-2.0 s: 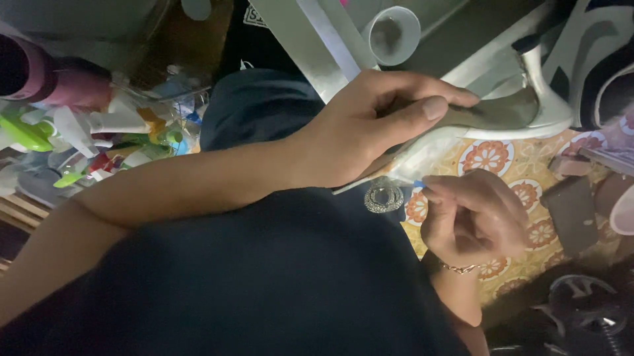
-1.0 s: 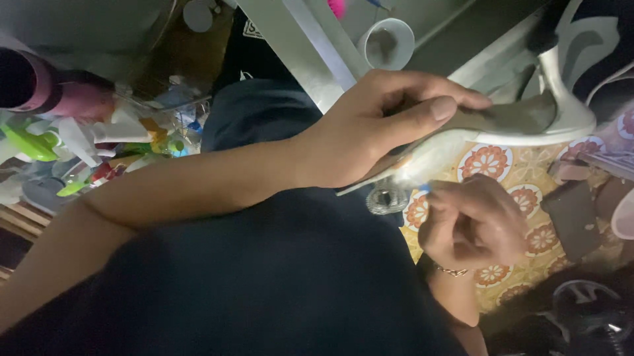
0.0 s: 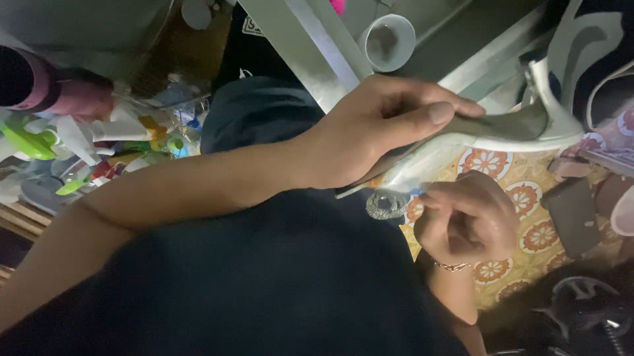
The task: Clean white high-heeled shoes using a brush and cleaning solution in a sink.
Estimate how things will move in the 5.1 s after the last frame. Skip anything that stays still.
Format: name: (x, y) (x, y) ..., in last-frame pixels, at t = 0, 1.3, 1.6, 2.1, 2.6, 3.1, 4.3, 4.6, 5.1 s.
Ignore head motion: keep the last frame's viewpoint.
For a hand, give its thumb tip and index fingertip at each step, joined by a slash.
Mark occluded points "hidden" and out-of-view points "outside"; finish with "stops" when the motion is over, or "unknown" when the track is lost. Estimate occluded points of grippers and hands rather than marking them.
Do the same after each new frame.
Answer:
white high-heeled sandal with rhinestone bow: (471, 136) (472, 135) (469, 136) (482, 124) (481, 116) (476, 123) (463, 110) (450, 74) outside
thin blue detail brush: (416, 192) (438, 186) (440, 184) (429, 179) (463, 150) (433, 170) (448, 139) (504, 117) outside
left hand: (448, 117)/(481, 120) (447, 119)/(472, 126) (443, 124)/(468, 127) (437, 118)/(476, 109) (424, 112)/(463, 103) (423, 107)/(458, 100) (422, 99)/(458, 93) (393, 81)/(452, 69) outside
right hand: (442, 178)/(443, 183) (455, 178)/(459, 177) (458, 173)/(455, 181) (448, 181)/(450, 185) (484, 156)/(480, 160) (451, 175)/(466, 180) (469, 142)/(471, 144) (515, 131)/(512, 135) (405, 13)/outside

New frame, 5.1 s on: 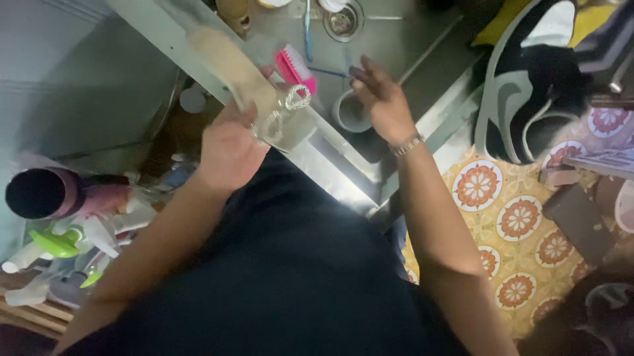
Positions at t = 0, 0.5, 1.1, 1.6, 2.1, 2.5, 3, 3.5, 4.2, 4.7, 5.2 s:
white high-heeled sandal with rhinestone bow: (253, 87) (225, 92) (222, 78) (223, 81) (226, 101) (305, 114) (332, 123) (331, 130) stops
thin blue detail brush: (348, 57) hidden hidden (386, 60) stops
white and light blue toothbrush: (308, 32) (304, 31) (339, 9) (359, 96) (373, 114) (390, 136) (346, 174) (341, 174) (351, 157) (349, 176) (340, 181)
left hand: (243, 107)/(267, 74) (251, 100)/(241, 84) (214, 96)/(138, 96) (278, 106)/(260, 110) (287, 107)/(297, 115) (330, 155)/(328, 149) (332, 182)/(334, 142) (326, 181)/(332, 140) (324, 183)/(331, 142) (324, 183)/(331, 143) (335, 188)/(341, 144)
right hand: (356, 86)/(363, 57) (318, 63)/(326, 59) (343, 27)/(344, 25) (373, 110)/(382, 102) (356, 109)/(353, 107) (404, 155)/(408, 143) (357, 179)/(366, 179) (348, 179)/(354, 175) (360, 167)/(369, 171) (360, 182)/(369, 183) (350, 186)/(357, 182)

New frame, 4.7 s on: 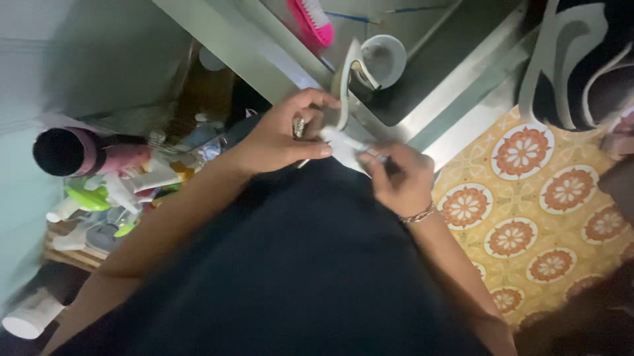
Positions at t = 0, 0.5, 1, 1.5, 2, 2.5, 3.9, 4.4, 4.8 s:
white high-heeled sandal with rhinestone bow: (339, 94) (338, 92) (334, 90) (333, 89) (330, 98) (332, 110) (356, 92) (364, 84) (366, 82)
white and light blue toothbrush: (355, 145) (343, 151) (370, 133) (368, 136) (363, 132) (377, 117) (391, 109) (371, 121) (377, 119)
left hand: (327, 153)/(336, 108) (337, 158)/(345, 109) (341, 165)/(345, 115) (331, 163)/(337, 110) (315, 160)/(328, 108) (311, 127)/(326, 90) (348, 120)/(347, 62) (349, 117)/(346, 63) (343, 118)/(348, 61)
right hand: (367, 153)/(378, 154) (355, 157)/(363, 152) (380, 145)/(397, 157) (376, 146)/(387, 150) (368, 139)/(376, 138) (386, 134)/(396, 135) (396, 123)/(408, 110) (388, 134)/(390, 122) (392, 131)/(399, 126)

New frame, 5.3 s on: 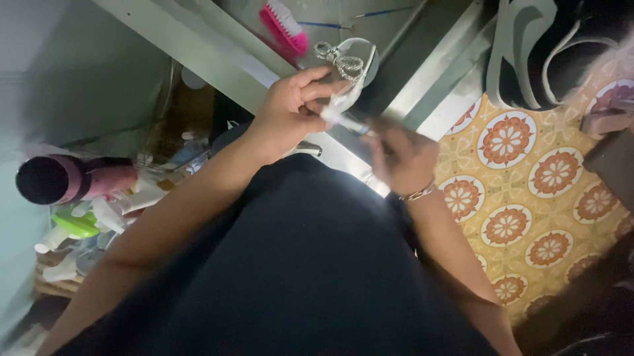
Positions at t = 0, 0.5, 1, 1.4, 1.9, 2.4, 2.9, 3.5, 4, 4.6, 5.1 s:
white high-heeled sandal with rhinestone bow: (347, 87) (347, 86) (347, 93) (349, 89) (348, 90) (350, 88) (341, 82) (360, 29) outside outside outside
white and light blue toothbrush: (352, 125) (390, 94) (360, 92) (363, 117) (385, 97) (369, 116) (417, 82) outside outside stops
left hand: (330, 124)/(332, 68) (331, 122)/(330, 70) (333, 122)/(337, 73) (334, 123)/(341, 69) (336, 123)/(336, 69) (332, 122)/(333, 68) (332, 120)/(331, 64) (353, 40)/outside outside outside outside
right hand: (370, 132)/(373, 123) (397, 103)/(406, 105) (374, 102)/(380, 92) (379, 122)/(385, 115) (396, 106)/(404, 100) (382, 125)/(385, 116) (417, 96)/(428, 89) (389, 13)/(357, 15) outside outside outside

